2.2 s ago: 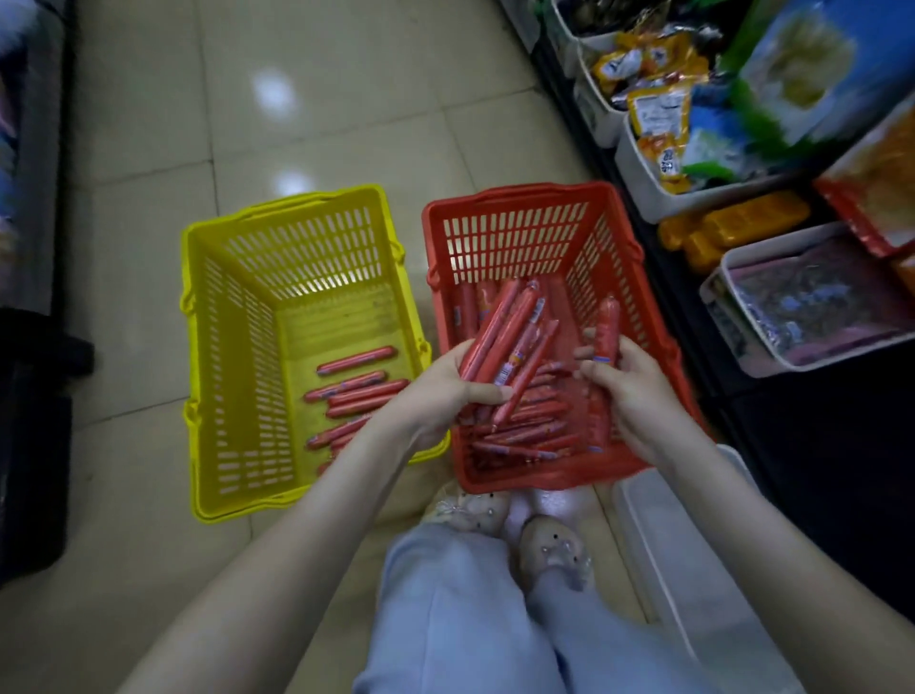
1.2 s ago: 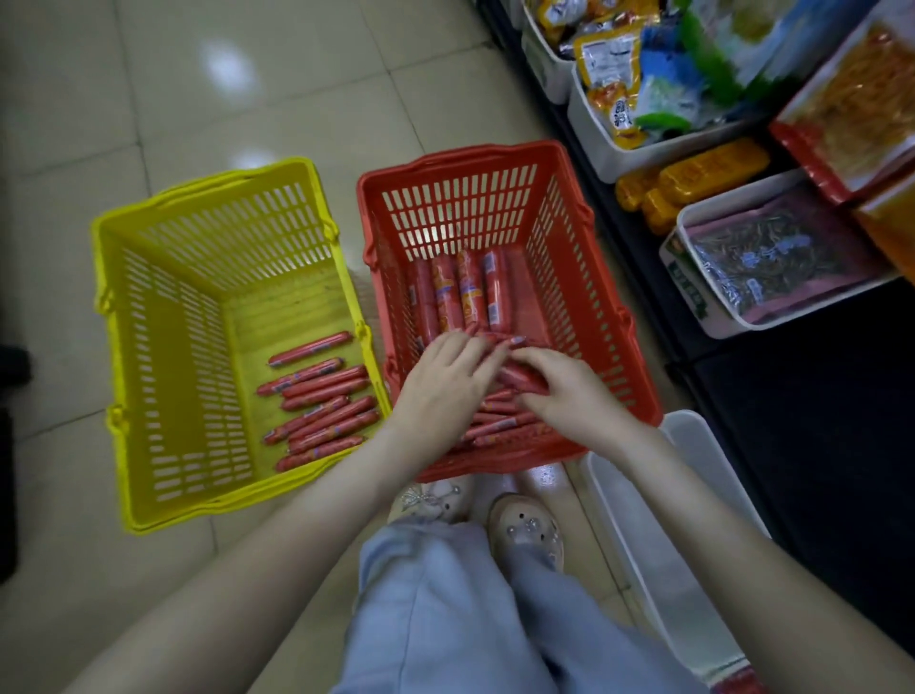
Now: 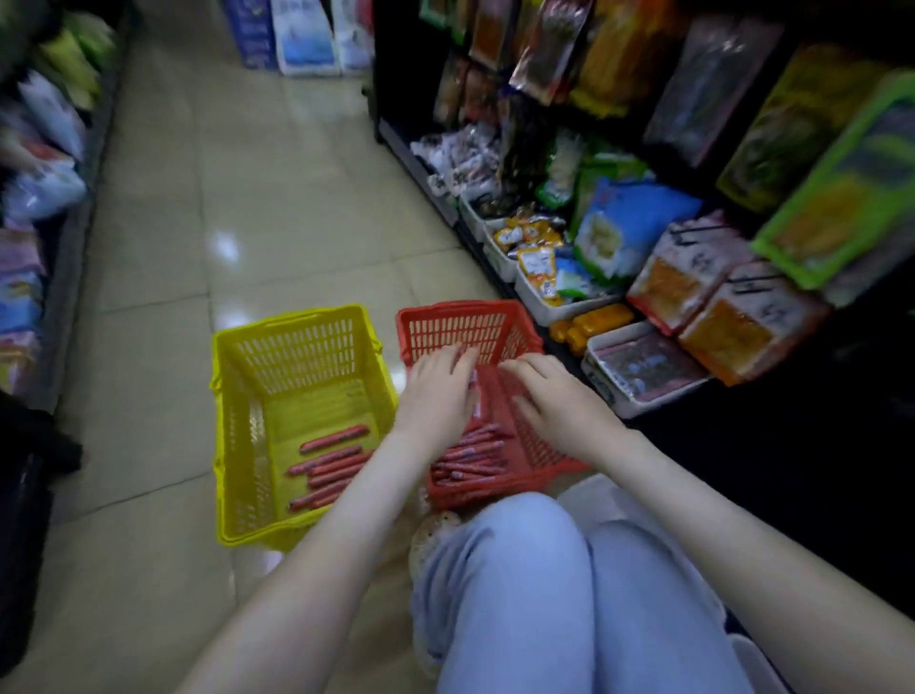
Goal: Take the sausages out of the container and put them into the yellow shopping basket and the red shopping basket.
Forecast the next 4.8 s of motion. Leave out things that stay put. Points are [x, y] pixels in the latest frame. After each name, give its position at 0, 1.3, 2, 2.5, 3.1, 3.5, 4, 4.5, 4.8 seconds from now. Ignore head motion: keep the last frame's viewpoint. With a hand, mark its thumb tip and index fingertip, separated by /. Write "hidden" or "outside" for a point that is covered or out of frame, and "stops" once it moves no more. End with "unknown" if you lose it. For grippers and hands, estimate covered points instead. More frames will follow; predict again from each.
bunch of red sausages: [586, 436] outside outside outside outside [810, 520] [621, 453] [680, 386] [582, 393]
left hand: [471, 393]/[468, 357] outside outside outside outside [805, 556]/[812, 525] [628, 491]/[635, 460] [666, 408]/[679, 397] [567, 413]/[564, 386]
right hand: [519, 396]/[504, 360] outside outside outside outside [830, 486]/[818, 468] [635, 414]/[613, 396] [686, 349]/[660, 340] [554, 372]/[560, 367]

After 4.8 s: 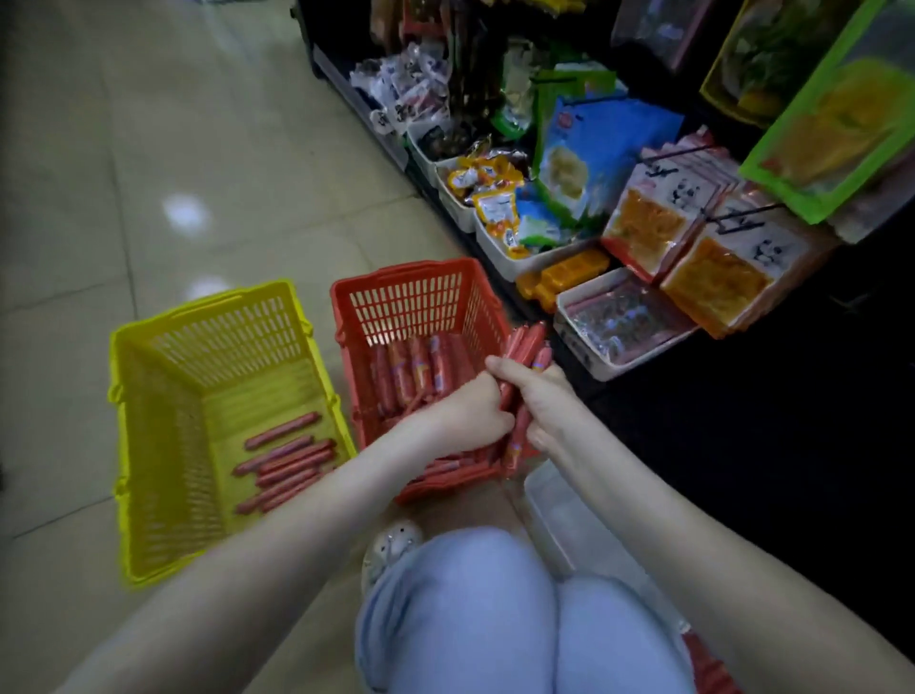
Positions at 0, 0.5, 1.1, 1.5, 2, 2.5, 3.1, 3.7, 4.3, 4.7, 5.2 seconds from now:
bunch of red sausages: [522, 386] [411, 408] [416, 404] hidden hidden hidden hidden hidden hidden hidden hidden
red sausage: hidden hidden hidden hidden hidden outside outside outside outside [601, 451] [498, 383]
red sausage: hidden hidden hidden hidden hidden outside outside outside outside [548, 476] [472, 417]
red sausage: hidden hidden hidden hidden hidden hidden outside outside [889, 603] [503, 438] [446, 409]
red sausage: hidden hidden hidden hidden hidden hidden hidden outside [816, 583] [466, 442] [422, 403]
left hand: [503, 413]/[504, 375] [384, 437]/[365, 400] [395, 443]/[379, 407] [584, 443]/[580, 408] [711, 666]/[713, 642] [658, 679]/[694, 651] outside outside outside [533, 470]/[548, 418] [458, 384]/[476, 365]
right hand: [485, 364]/[492, 356] [412, 422]/[408, 395] [437, 438]/[414, 394] [648, 454]/[627, 397] outside outside outside outside outside [545, 387]/[504, 393] [453, 355]/[431, 352]

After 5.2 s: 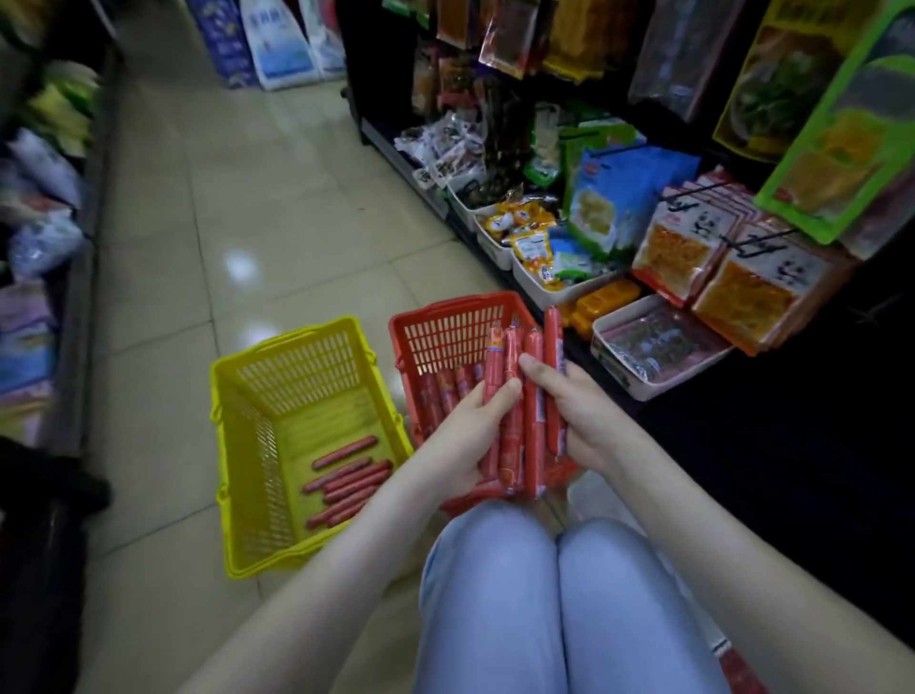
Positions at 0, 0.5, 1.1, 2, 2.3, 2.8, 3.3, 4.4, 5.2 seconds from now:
red sausage: [555, 382] [543, 384] [466, 453] hidden hidden hidden hidden hidden hidden
red sausage: [535, 411] [514, 388] [403, 406] [362, 417] [349, 468] hidden hidden hidden hidden
red sausage: [512, 405] [496, 387] [388, 408] [302, 444] [285, 455] [352, 447] hidden hidden hidden
red sausage: [492, 401] [482, 389] [376, 411] [289, 450] [271, 463] [304, 469] [343, 463] hidden hidden
left hand: [522, 383]/[534, 370] [520, 391]/[521, 371] [408, 409]/[403, 402] [312, 441]/[315, 429] [296, 454]/[293, 438] [325, 462]/[325, 447] [353, 461]/[350, 449] [482, 447]/[470, 407] [766, 544]/[774, 529]
right hand: [518, 360]/[498, 359] [515, 368]/[506, 371] [494, 459]/[463, 447] [363, 434]/[351, 412] [368, 476]/[338, 466] [341, 453]/[336, 442] [360, 456]/[345, 432] [537, 455]/[517, 416] [850, 617]/[870, 585]

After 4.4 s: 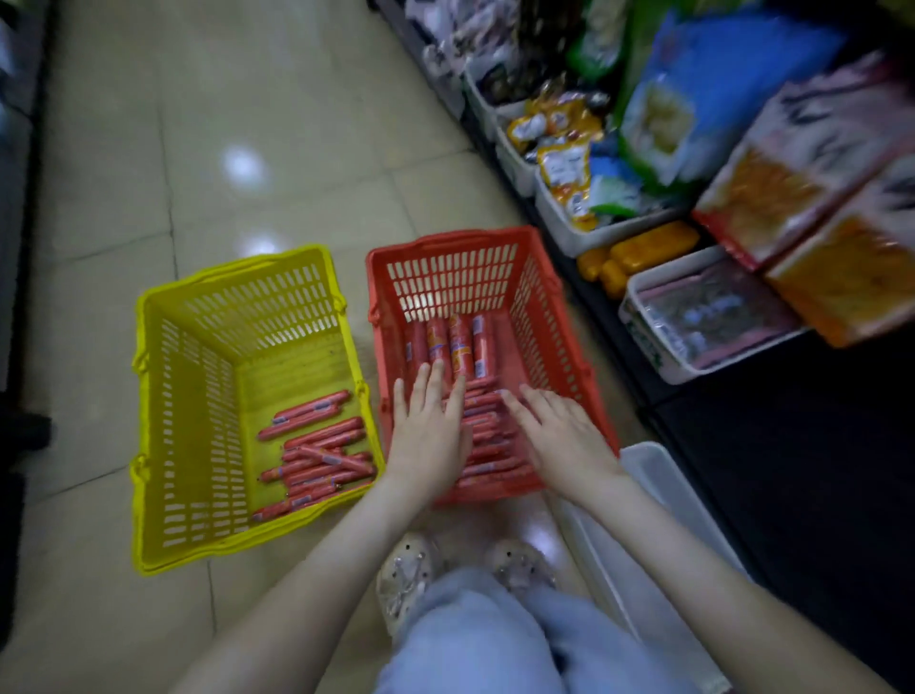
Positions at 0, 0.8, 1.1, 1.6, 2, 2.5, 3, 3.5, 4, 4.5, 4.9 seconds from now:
pair of red sausages: hidden hidden outside outside outside outside [775, 561] [335, 419] [334, 412] hidden hidden
red sausage: hidden hidden outside outside outside outside outside [451, 442] hidden hidden hidden
left hand: [463, 444]/[454, 389] [831, 625]/[843, 602] outside outside outside outside [805, 589]/[800, 561] [358, 445]/[352, 406] [317, 449]/[317, 391] [341, 411]/[332, 386] [663, 549]/[688, 506]
right hand: [534, 460]/[515, 406] outside outside outside outside outside outside/[902, 537] [489, 463]/[465, 437] [404, 410]/[395, 373] [412, 433]/[398, 396] [728, 554]/[720, 509]

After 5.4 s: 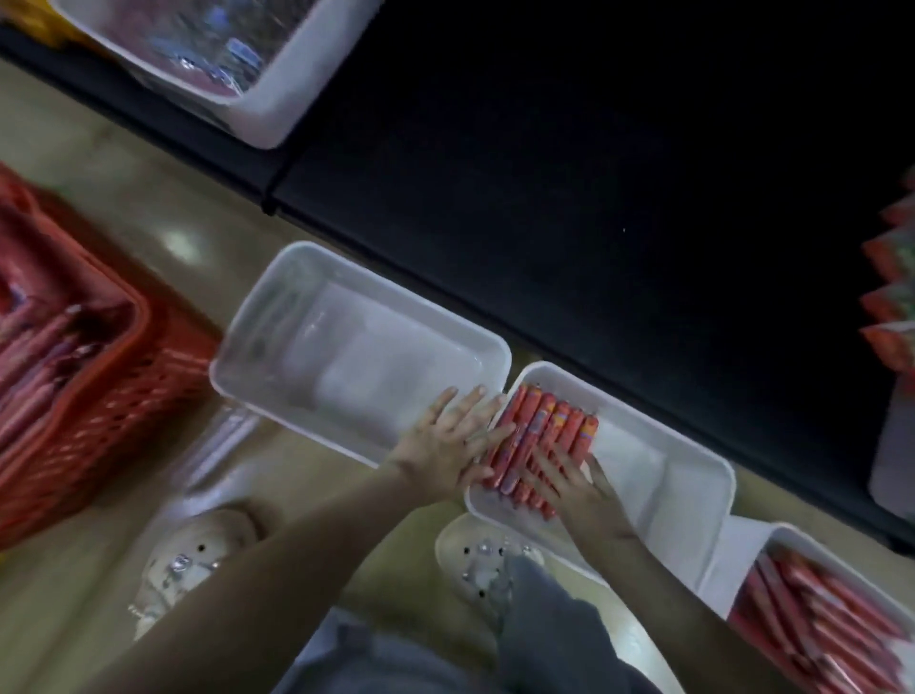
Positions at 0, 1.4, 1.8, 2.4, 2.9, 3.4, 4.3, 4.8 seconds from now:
bunch of three red sausages: [560, 458] [725, 417] hidden outside outside hidden hidden hidden
bunch of three red sausages: [518, 436] [518, 436] [518, 436] [518, 436] [518, 436] [518, 436] [518, 440] [591, 426]
left hand: [483, 469]/[495, 428] [759, 566]/[786, 553] unknown
right hand: [561, 507]/[528, 475] [810, 341]/[686, 294] unknown

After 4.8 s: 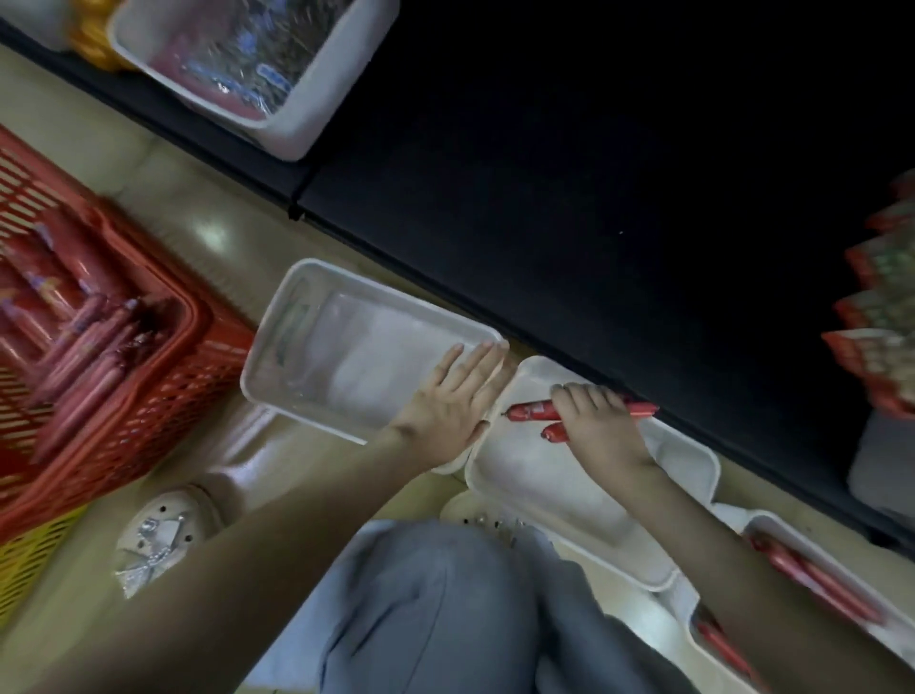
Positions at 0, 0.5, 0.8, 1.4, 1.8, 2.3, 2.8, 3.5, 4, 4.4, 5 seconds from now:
bunch of three red sausages: [579, 415] [173, 329] outside hidden hidden hidden hidden hidden hidden hidden hidden
pair of red sausages: hidden hidden hidden hidden hidden hidden hidden [808, 600] [744, 564] [885, 629] outside
pair of red sausages: hidden hidden hidden hidden hidden hidden hidden outside [834, 680] outside outside
left hand: [487, 419]/[503, 356] [290, 469]/[199, 353] outside outside outside unknown
right hand: [575, 444]/[563, 400] [74, 398]/[120, 318] outside outside outside outside outside outside/[867, 674] [789, 669]/[800, 648] outside outside

